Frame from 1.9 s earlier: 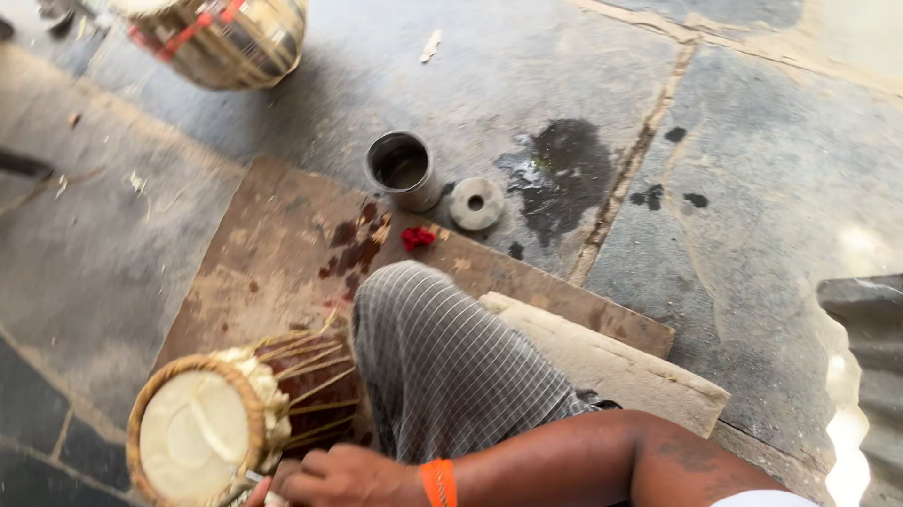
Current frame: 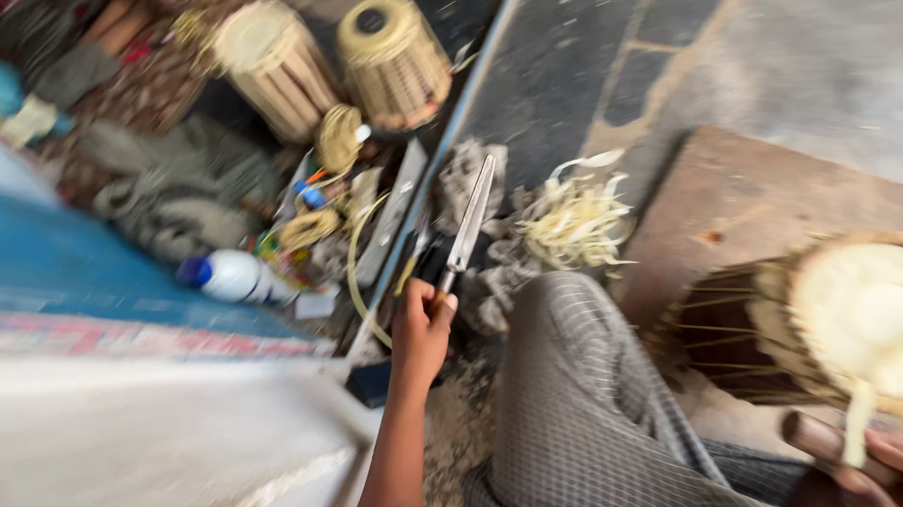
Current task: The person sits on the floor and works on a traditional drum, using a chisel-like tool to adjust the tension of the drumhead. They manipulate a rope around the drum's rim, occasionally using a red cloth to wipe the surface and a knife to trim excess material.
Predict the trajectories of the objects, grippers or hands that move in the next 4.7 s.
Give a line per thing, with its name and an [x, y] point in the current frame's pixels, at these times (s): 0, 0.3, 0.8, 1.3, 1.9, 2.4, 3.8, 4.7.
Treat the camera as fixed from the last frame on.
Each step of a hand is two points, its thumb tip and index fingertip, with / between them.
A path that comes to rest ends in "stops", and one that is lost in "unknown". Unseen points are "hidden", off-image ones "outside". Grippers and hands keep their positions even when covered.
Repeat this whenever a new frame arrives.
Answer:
short wooden cylinder peg: [825, 439] [807, 443] [880, 498] outside outside outside outside outside
long metal file with wooden handle: [467, 232] [776, 317] outside outside outside outside outside outside
pale rawhide lacing strip: [858, 420] [832, 420] [879, 439] [879, 439] [873, 453] [869, 457] [886, 439] [885, 441]
left hand: [450, 298]/[432, 301] [723, 396]/[692, 385] outside/[878, 483] outside outside outside outside outside
right hand: [835, 472]/[850, 445] [822, 473]/[845, 439] outside outside outside outside outside outside

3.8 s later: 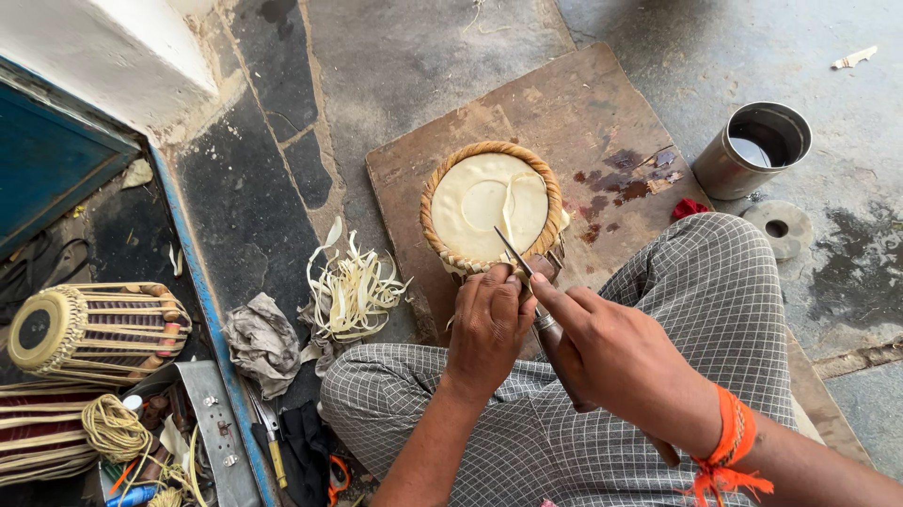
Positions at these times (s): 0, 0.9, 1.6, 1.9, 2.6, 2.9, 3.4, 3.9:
short wooden cylinder peg: [533, 273] [528, 280] [512, 286] [512, 280] [518, 277] [516, 273] stops
long metal file with wooden handle: [557, 310] [571, 320] [541, 249] [543, 243] [535, 231] [551, 230] [550, 246] [548, 245]
left hand: [535, 296]/[515, 282] [533, 295]/[509, 273] [532, 289]/[507, 270] [530, 292]/[507, 256] stops
right hand: [549, 341]/[532, 271] [581, 355]/[549, 284] [526, 280]/[517, 258] [530, 276]/[531, 264] [524, 260]/[524, 247] [535, 260]/[534, 243] [535, 278]/[540, 264] [532, 279]/[535, 264]

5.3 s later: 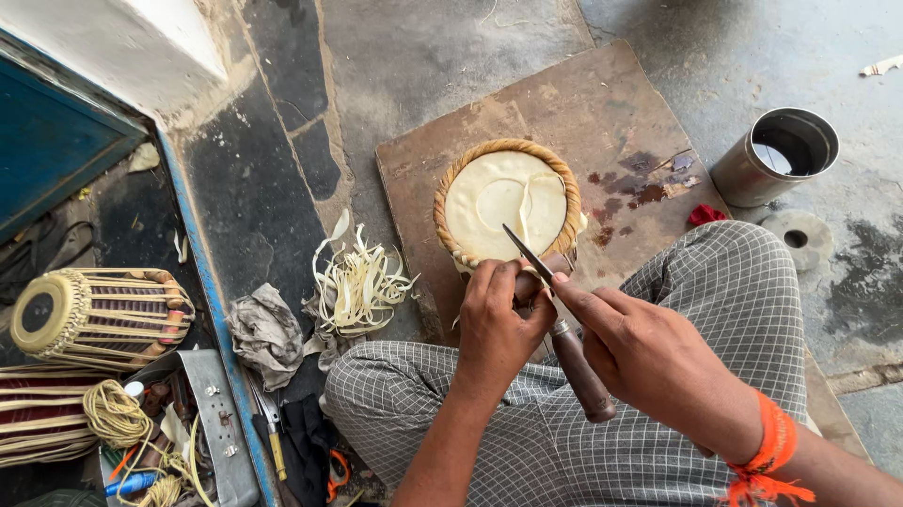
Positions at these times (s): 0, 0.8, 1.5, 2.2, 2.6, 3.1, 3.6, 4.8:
short wooden cylinder peg: [542, 276] [528, 269] [514, 260] [505, 250] [510, 318] [477, 368] [481, 394] hidden
long metal file with wooden handle: [557, 284] [564, 291] [559, 282] [556, 268] [868, 274] [856, 318] [846, 355] [846, 355]
pale rawhide lacing strip: [531, 269] [521, 257] [518, 253] [513, 246] [517, 287] [505, 302] [521, 300] [517, 305]
left hand: [547, 289]/[521, 261] [542, 277]/[520, 258] [534, 269]/[513, 257] [524, 255]/[509, 252] [523, 328]/[516, 292] [488, 386]/[482, 339] [483, 411]/[480, 370] [506, 316]/[504, 300]
right hand: [583, 337]/[552, 268] [591, 361]/[569, 286] [587, 338]/[561, 277] [566, 311]/[552, 256] [857, 294]/[874, 272] [808, 290]/[823, 272] [540, 236]/[541, 228] [779, 291]/[785, 256]

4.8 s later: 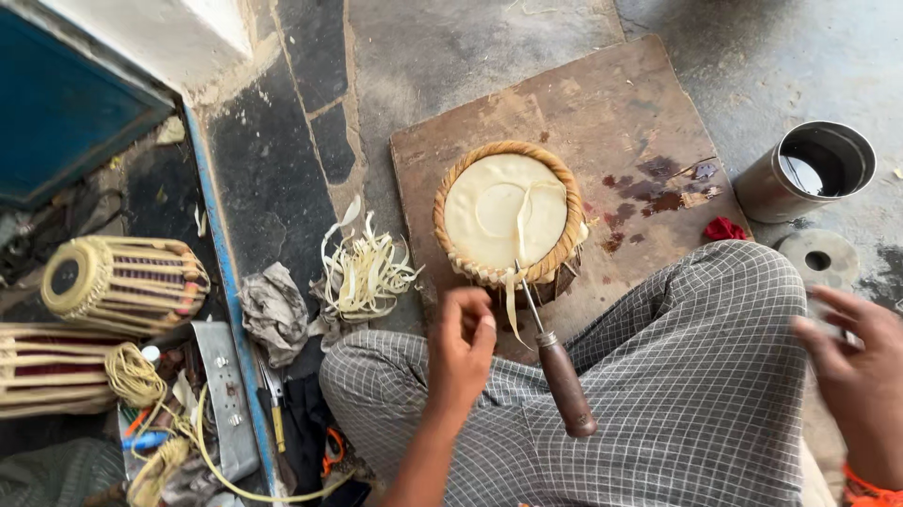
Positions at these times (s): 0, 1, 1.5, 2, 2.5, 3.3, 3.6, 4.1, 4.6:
awl with dark wooden handle: [563, 382] [563, 382] [559, 373] [559, 371] [555, 370] [552, 369] [550, 370] [602, 377] [641, 486]
drum with cream head and braided rim: [508, 214] [494, 226] [489, 224] [490, 222] [489, 223] [490, 222] [492, 220] [498, 223] [490, 207]
pale rawhide lacing strip: [512, 307] [511, 265] [508, 263] [511, 256] [507, 262] [507, 260] [508, 258] [526, 268] [508, 249]
left hand: [501, 317]/[500, 302] [505, 266]/[492, 270] [502, 269]/[496, 270] [515, 263]/[512, 263] [499, 260]/[493, 265] [506, 263]/[499, 270] [517, 272]/[509, 275] [538, 300]/[525, 292] [513, 279]/[501, 263]
right hand: [781, 311]/[791, 276] [536, 368]/[548, 307] [543, 372]/[538, 333] [547, 374]/[541, 334] [546, 371]/[540, 333] [545, 371]/[539, 333] [544, 373]/[540, 336] [601, 409]/[599, 351] [617, 398]/[601, 369]

